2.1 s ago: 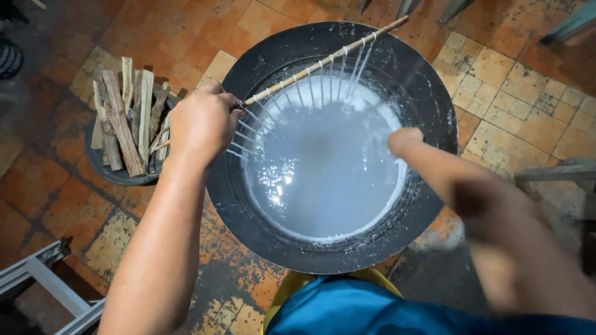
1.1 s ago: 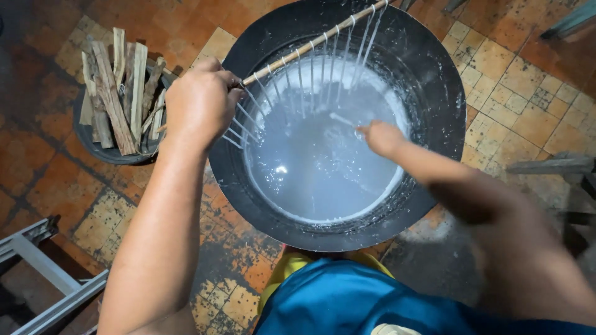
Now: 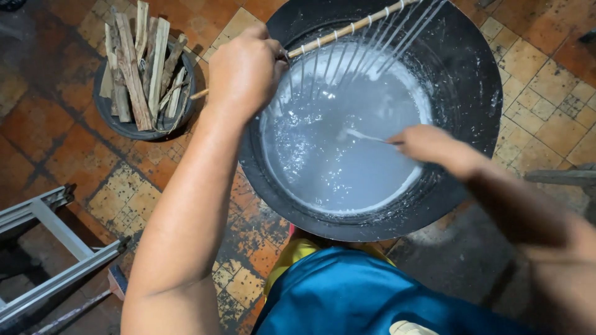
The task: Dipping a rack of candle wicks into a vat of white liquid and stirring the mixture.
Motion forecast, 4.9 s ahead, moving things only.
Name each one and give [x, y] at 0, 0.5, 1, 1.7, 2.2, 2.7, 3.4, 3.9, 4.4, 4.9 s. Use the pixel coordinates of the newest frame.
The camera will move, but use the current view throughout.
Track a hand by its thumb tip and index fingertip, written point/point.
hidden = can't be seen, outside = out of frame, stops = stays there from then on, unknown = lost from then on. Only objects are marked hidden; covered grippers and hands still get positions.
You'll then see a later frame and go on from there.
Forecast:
light wooden rod with candle wicks: [317, 44] [373, 119] [347, 130] [347, 80] [380, 3] [441, 43] [390, 23] [366, 24] [418, 58] [369, 135]
wax-coated pasta spoon: [371, 138] [432, 182] [421, 194] [491, 143] outside outside outside outside outside outside
left hand: [284, 61]/[284, 59] [333, 139]/[328, 142] [329, 145]/[323, 144] [323, 98]/[315, 97] [307, 33]/[299, 25] [315, 76]/[304, 66] [559, 21]/[566, 18] outside [341, 76]/[343, 65] [350, 147]/[346, 146]
right hand: [394, 149]/[385, 145] [475, 197]/[462, 205] [460, 221]/[442, 210] [523, 205]/[509, 185] outside outside outside outside outside outside

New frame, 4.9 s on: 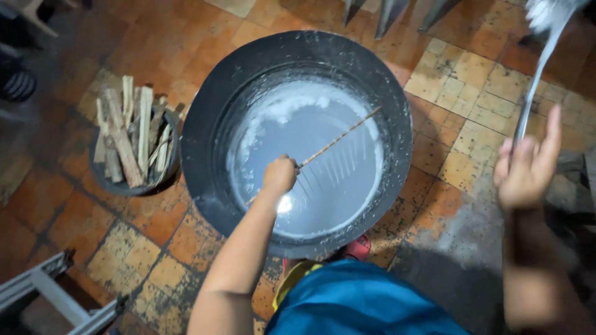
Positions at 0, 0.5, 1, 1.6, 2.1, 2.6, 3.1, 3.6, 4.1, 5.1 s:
light wooden rod with candle wicks: [315, 156] [317, 150] [295, 135] [256, 57] [252, 51] [247, 57] [252, 71] [273, 95] [300, 163] [264, 80]
wax-coated pasta spoon: [537, 79] [542, 146] [461, 140] [335, 192] [331, 176] [328, 162] [338, 162] [351, 163] [354, 196] [423, 108]
left hand: [299, 171]/[296, 170] [304, 167]/[301, 168] [279, 146]/[275, 149] [210, 66]/[212, 65] [197, 66]/[207, 65] [208, 68]/[211, 67] [224, 90]/[223, 85] [237, 108]/[234, 114] [285, 171]/[284, 171] [235, 101]/[235, 98]
right hand: [528, 134]/[558, 109] [521, 216]/[548, 192] [504, 193]/[492, 175] [352, 184]/[349, 189] [286, 179]/[283, 177] [344, 161]/[342, 163] [325, 160]/[319, 161] [373, 172]/[375, 180] [385, 213]/[376, 207] [448, 171]/[441, 150]

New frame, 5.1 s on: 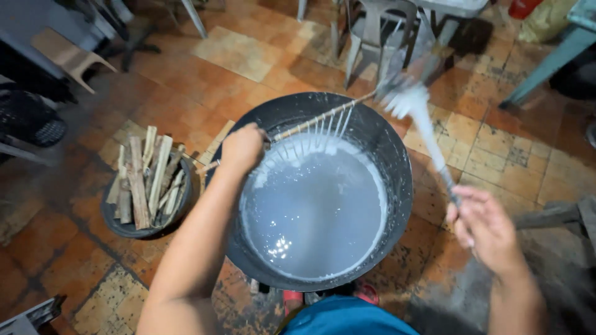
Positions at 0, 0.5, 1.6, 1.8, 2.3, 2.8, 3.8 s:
light wooden rod with candle wicks: [293, 130] [272, 118] [246, 132] [247, 135] [299, 146] [317, 200] [310, 168]
wax-coated pasta spoon: [435, 154] [418, 68] [410, 49] [405, 52] [400, 81] [482, 138] [520, 208]
left hand: [268, 147]/[267, 144] [232, 133]/[232, 131] [341, 116]/[335, 112] [342, 121]/[336, 118] [254, 166]/[255, 158] [300, 209]/[296, 208] [296, 177]/[293, 177]
right hand: [464, 208]/[455, 190] [445, 82]/[417, 105] [424, 67]/[409, 112] [419, 73]/[405, 118] [417, 94]/[405, 121] [486, 182]/[498, 160] [507, 289]/[528, 255]

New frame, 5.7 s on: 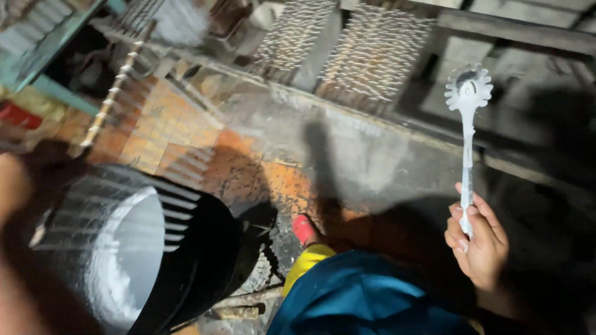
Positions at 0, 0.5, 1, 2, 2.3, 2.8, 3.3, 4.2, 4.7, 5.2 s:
light wooden rod with candle wicks: [98, 126] outside outside [318, 14] [323, 27] [325, 31] [326, 29] [324, 36] [337, 34] hidden
dark wooden rod with thin wicks: hidden hidden hidden hidden hidden hidden hidden hidden [327, 13] outside
wax-coated pasta spoon: [468, 154] [515, 175] [548, 104] [507, 80] [501, 73] [490, 67] [483, 63] [471, 28] [493, 56] outside
left hand: [101, 157]/[93, 164] [241, 26]/[219, 31] outside [320, 21]/[310, 33] [321, 39]/[315, 46] [322, 47]/[314, 48] [324, 48]/[316, 50] [318, 84]/[316, 88] [308, 61]/[305, 69] [183, 61]/[186, 56]
right hand: [468, 210]/[459, 187] [506, 227]/[501, 202] [523, 160]/[512, 148] [486, 130]/[485, 121] [484, 120]/[479, 127] [472, 117]/[469, 111] [466, 110]/[463, 111] [448, 75]/[449, 92] [482, 104]/[480, 87] [477, 27]/[465, 18]

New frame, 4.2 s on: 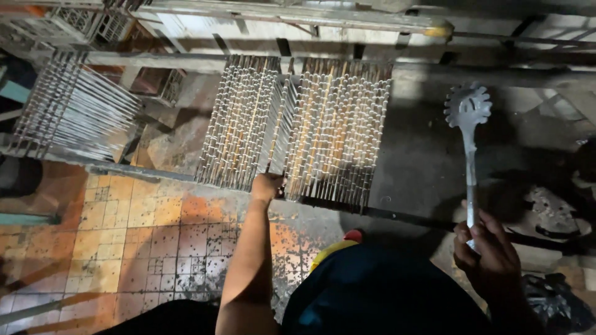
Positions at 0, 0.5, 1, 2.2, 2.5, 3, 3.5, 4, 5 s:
light wooden rod with candle wicks: [277, 128] [294, 133] hidden hidden hidden hidden hidden hidden hidden
dark wooden rod with thin wicks: hidden [277, 114] [165, 208] outside outside outside outside outside outside
wax-coated pasta spoon: [470, 167] [499, 184] [474, 160] outside outside outside outside outside outside
left hand: [285, 179]/[283, 180] [269, 172]/[268, 177] outside/[110, 320] outside outside outside outside outside outside
right hand: [460, 230]/[468, 255] [504, 250]/[491, 218] [495, 205]/[474, 186] outside outside outside outside outside outside

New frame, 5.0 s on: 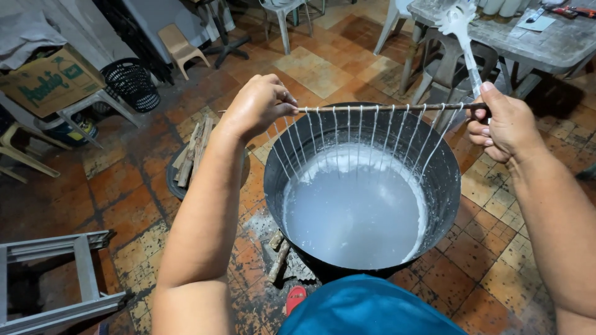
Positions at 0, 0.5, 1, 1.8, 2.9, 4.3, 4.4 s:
dark wooden rod with thin wicks: [354, 109] [350, 105] [356, 130] [323, 104] [327, 107] [315, 108] [316, 109]
wax-coated pasta spoon: [471, 67] [467, 64] [453, 95] [400, 227] hidden [379, 221] [375, 238]
left hand: [296, 111]/[294, 112] [262, 111]/[264, 108] [301, 136]/[300, 131] [288, 114]/[285, 110] [294, 120]/[291, 117] stops
right hand: [483, 82]/[480, 107] [478, 81]/[477, 102] [464, 104]/[460, 124] [419, 218]/[422, 224] [406, 221]/[403, 229] [396, 219]/[391, 224] [394, 233]/[386, 237]

